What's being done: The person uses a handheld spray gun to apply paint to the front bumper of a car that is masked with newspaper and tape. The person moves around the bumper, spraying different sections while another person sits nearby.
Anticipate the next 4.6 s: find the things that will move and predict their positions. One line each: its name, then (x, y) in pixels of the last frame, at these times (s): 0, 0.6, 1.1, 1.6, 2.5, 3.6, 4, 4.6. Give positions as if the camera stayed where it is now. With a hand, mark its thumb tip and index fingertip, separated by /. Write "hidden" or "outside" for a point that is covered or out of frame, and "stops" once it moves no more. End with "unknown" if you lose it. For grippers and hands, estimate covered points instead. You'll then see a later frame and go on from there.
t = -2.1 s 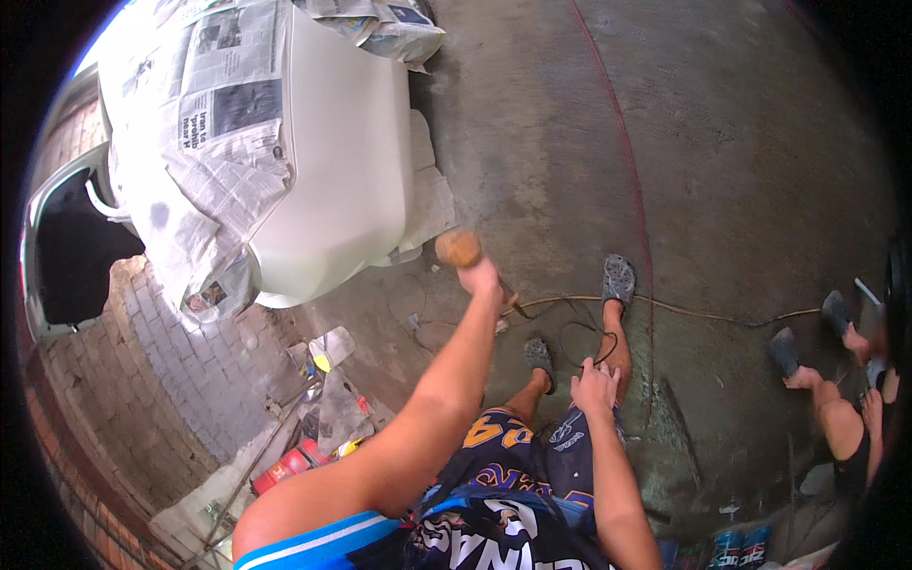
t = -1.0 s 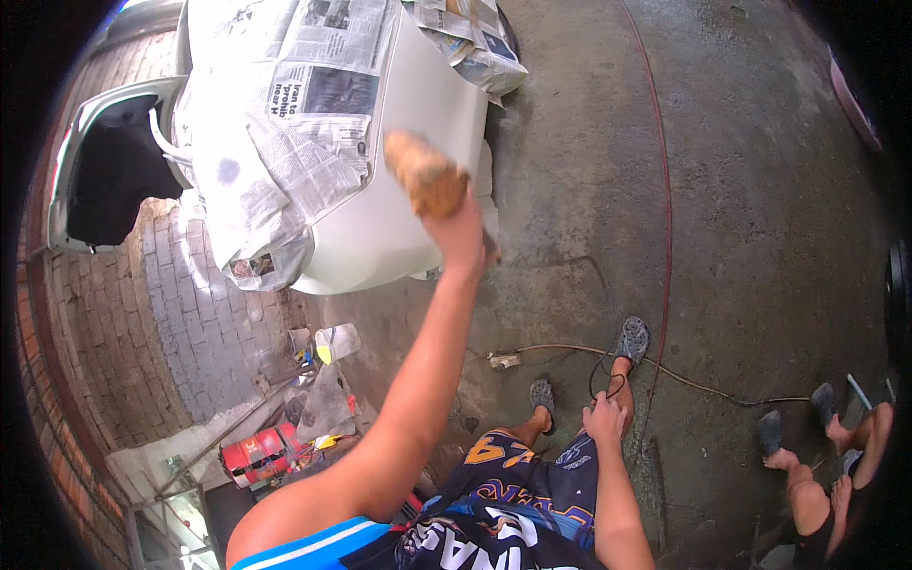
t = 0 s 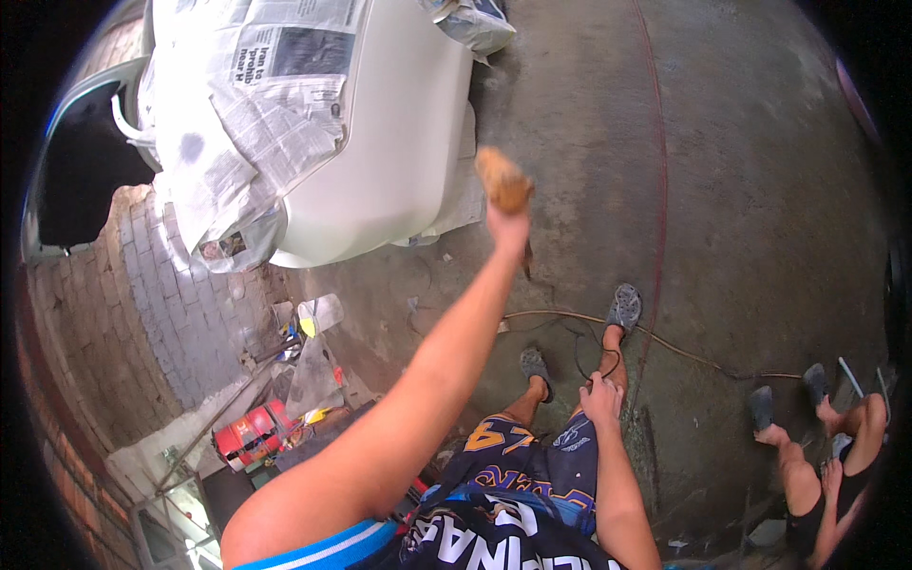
orange handheld spray gun: (503, 181) (511, 194) (409, 358) (393, 371) (302, 401) (372, 413) (328, 404) (342, 395)
black power cord: (596, 365) (602, 362) (602, 356) (609, 353) (629, 350) (586, 371) (558, 408) (574, 437)
left hand: (523, 199)/(504, 191) (534, 245)/(510, 220) (449, 373)/(444, 375) (435, 396)/(437, 396) (322, 388)/(328, 390) (390, 433)/(387, 432) (342, 400)/(348, 408) (355, 389)/(357, 394)
right hand: (584, 389)/(593, 381) (594, 389)/(605, 376) (606, 381)/(619, 363) (614, 382)/(628, 365) (627, 375)/(643, 365) (590, 393)/(605, 385) (559, 425)/(572, 413) (574, 458)/(583, 445)

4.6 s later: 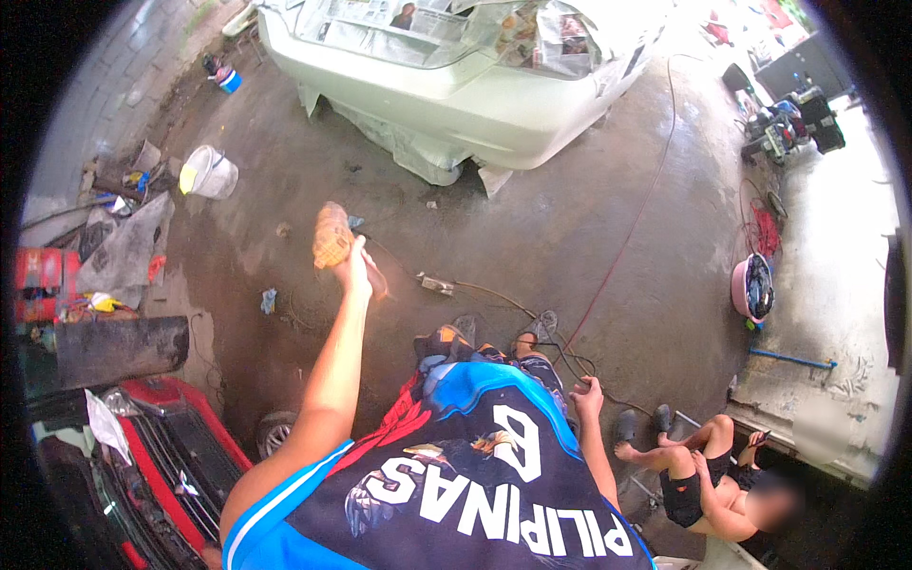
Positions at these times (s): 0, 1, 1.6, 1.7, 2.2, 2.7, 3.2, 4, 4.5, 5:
orange handheld spray gun: (333, 238) (336, 195) (312, 140) (350, 137) (288, 90) (331, 113) (283, 116) (354, 104) (383, 156) (312, 166)
black power cord: (576, 373) (570, 348) (578, 330) (580, 332) (543, 337) (501, 339) (481, 328) (512, 347) (533, 358) (519, 352)
left hand: (368, 239)/(363, 248) (373, 203)/(365, 210) (350, 137)/(350, 154) (381, 149)/(378, 166) (320, 93)/(317, 104) (337, 136)/(331, 145) (296, 133)/(294, 139) (369, 125)/(363, 137) (393, 184)/(390, 186) (340, 181)/(334, 192)
right hand: (571, 395)/(583, 381) (568, 363)/(577, 359) (576, 348)/(582, 344) (575, 351)/(581, 347) (537, 351)/(544, 350) (490, 357)/(499, 356) (474, 335)/(485, 334) (504, 364)/(513, 365) stops

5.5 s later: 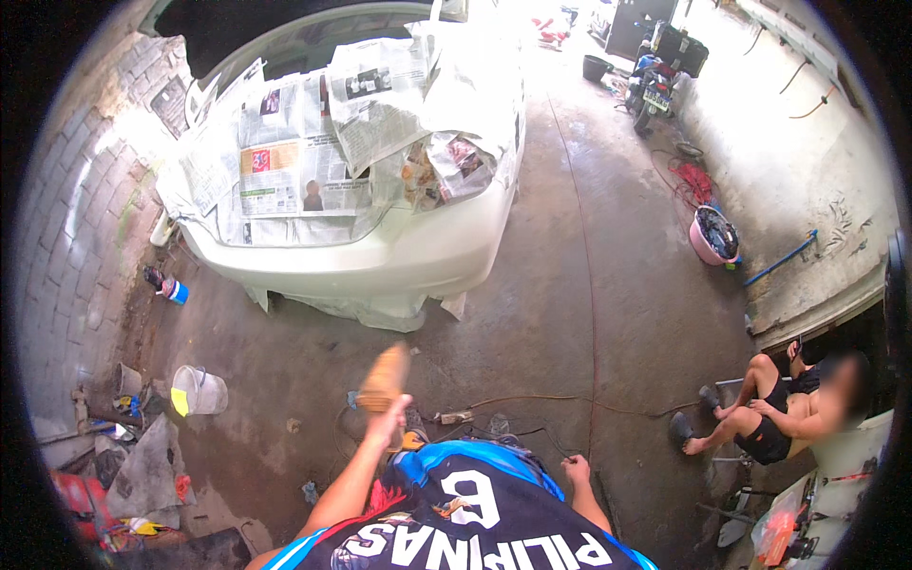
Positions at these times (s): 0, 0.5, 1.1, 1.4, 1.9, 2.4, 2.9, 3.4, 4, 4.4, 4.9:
orange handheld spray gun: (383, 380) (352, 422) (190, 476) (254, 435) (136, 354) (216, 303) (154, 283) (168, 314) (194, 320) (183, 309) (144, 274)
black power cord: (557, 447) (552, 435) (473, 429) (436, 409) (374, 416) (333, 412) (268, 412) (244, 410) (214, 407) (240, 418) (249, 416)
left hand: (405, 400)/(399, 404) (370, 445)/(362, 441) (205, 467)/(210, 469) (257, 452)/(254, 442) (148, 355)/(149, 357) (211, 327)/(216, 318) (156, 298)/(159, 298) (164, 329)/(169, 318) (193, 337)/(193, 338) (181, 328)/(185, 317) (148, 291)/(147, 278)
right hand: (560, 464)/(566, 460) (554, 435)/(559, 432) (483, 435)/(490, 433) (442, 427)/(458, 423) (376, 444)/(390, 445) (325, 419)/(331, 434) (259, 423)/(265, 437) (236, 416)/(242, 431) (205, 414)/(212, 430) (230, 428)/(237, 441) (244, 427)/(245, 437)

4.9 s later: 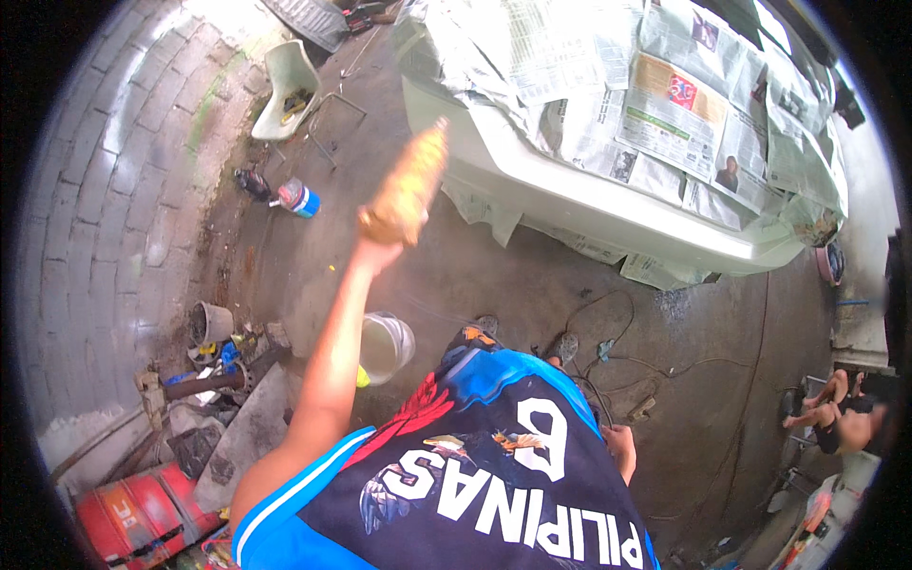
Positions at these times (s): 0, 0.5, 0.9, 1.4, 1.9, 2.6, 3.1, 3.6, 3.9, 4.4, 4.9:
orange handheld spray gun: (405, 187) (442, 239) (388, 230) (525, 303) (398, 256) (740, 347) (545, 299) (772, 321) (759, 317) (472, 205) (477, 273)
black power cord: (604, 410) (611, 413) (490, 328) (612, 443) (592, 455) (638, 503) (632, 475) (630, 488) (637, 483) (684, 441) (636, 424)
left hand: (427, 224)/(413, 196) (460, 262)/(449, 263) (412, 235)/(408, 245) (522, 328)/(511, 325) (419, 267)/(411, 274) (735, 374)/(729, 365) (569, 303)/(561, 316) (770, 351)/(760, 349) (759, 349)/(750, 345) (506, 232)/(495, 240) (486, 305)/(475, 300)
right hand: (599, 425)/(602, 436) (605, 433)/(603, 446) (592, 461)/(592, 471) (605, 459)/(595, 469) (596, 471)/(592, 476) (627, 509)/(616, 510) (626, 488)/(617, 490) (622, 496)/(605, 501) (630, 490)/(610, 492) (686, 463)/(671, 475) (644, 448)/(633, 461)

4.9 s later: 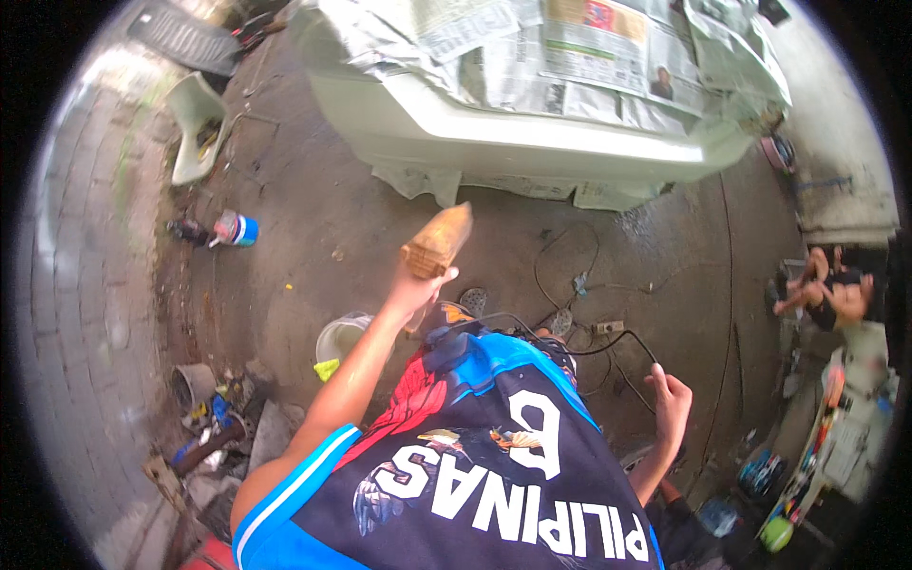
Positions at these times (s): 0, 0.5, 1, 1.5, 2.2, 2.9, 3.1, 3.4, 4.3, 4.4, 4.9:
orange handheld spray gun: (436, 242) (401, 221) (411, 237) (674, 212) (496, 229) (699, 265) (627, 227) (619, 226) (562, 181) (486, 193) (365, 159)
black power cord: (641, 346) (618, 370) (604, 380) (626, 406) (642, 400) (667, 384) (666, 384) (658, 380) (645, 392) (644, 386) (648, 384)
left hand: (455, 272)/(443, 271) (426, 243)/(419, 249) (436, 252)/(429, 257) (675, 237)/(669, 231) (517, 240)/(510, 247) (707, 290)/(697, 291) (645, 252)/(635, 260) (634, 245)/(626, 250) (583, 186)/(578, 196) (518, 185)/(515, 200) (414, 161)/(407, 172)
right hand: (658, 368)/(650, 384) (616, 387)/(617, 401) (598, 391)/(598, 399) (623, 411)/(619, 418) (640, 407)/(637, 415) (665, 395)/(663, 402) (661, 395)/(658, 401) (655, 388)/(651, 395) (644, 402)/(640, 407) (644, 399)/(642, 404) (658, 394)/(656, 401)

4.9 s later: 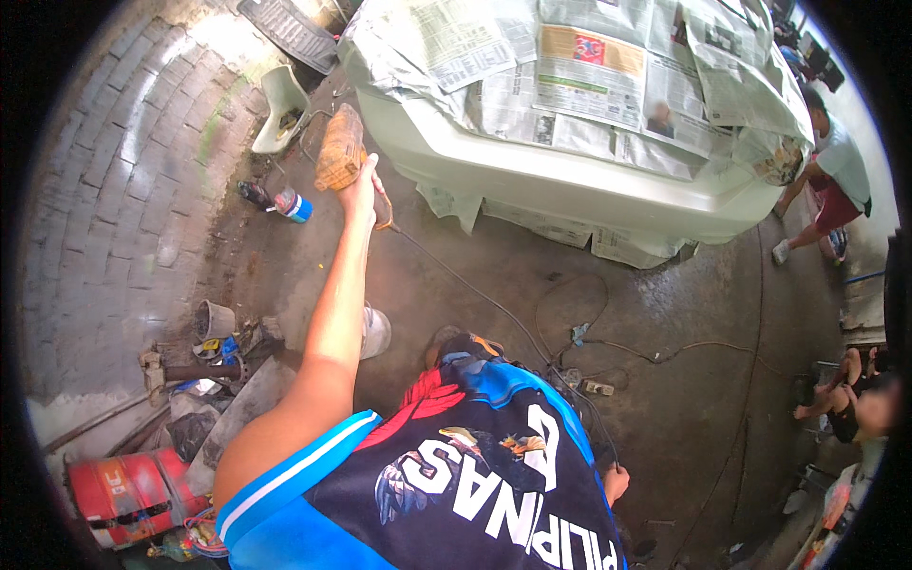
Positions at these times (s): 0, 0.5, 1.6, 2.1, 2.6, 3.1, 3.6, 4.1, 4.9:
orange handheld spray gun: (341, 150) (360, 217) (336, 221) (360, 333) (396, 416) (345, 396) (255, 361) (238, 393) (217, 271)
black power cord: (610, 447) (623, 458) (467, 528) (435, 486) (403, 449) (363, 449) (403, 440) (393, 455) (394, 437)
left hand: (375, 156)/(371, 165) (379, 231)/(375, 242) (336, 249)/(336, 247) (366, 363)/(365, 352) (384, 449)/(392, 435) (338, 435)/(341, 420) (272, 404)/(271, 386) (259, 425)/(258, 412) (233, 291)/(233, 291)
right hand: (617, 461)/(614, 469) (679, 499)/(677, 485) (540, 555)/(530, 532) (469, 503)/(471, 502) (415, 448)/(424, 453) (476, 427)/(458, 420) (496, 431)/(489, 431) (491, 441)/(487, 433) (520, 444)/(520, 433)

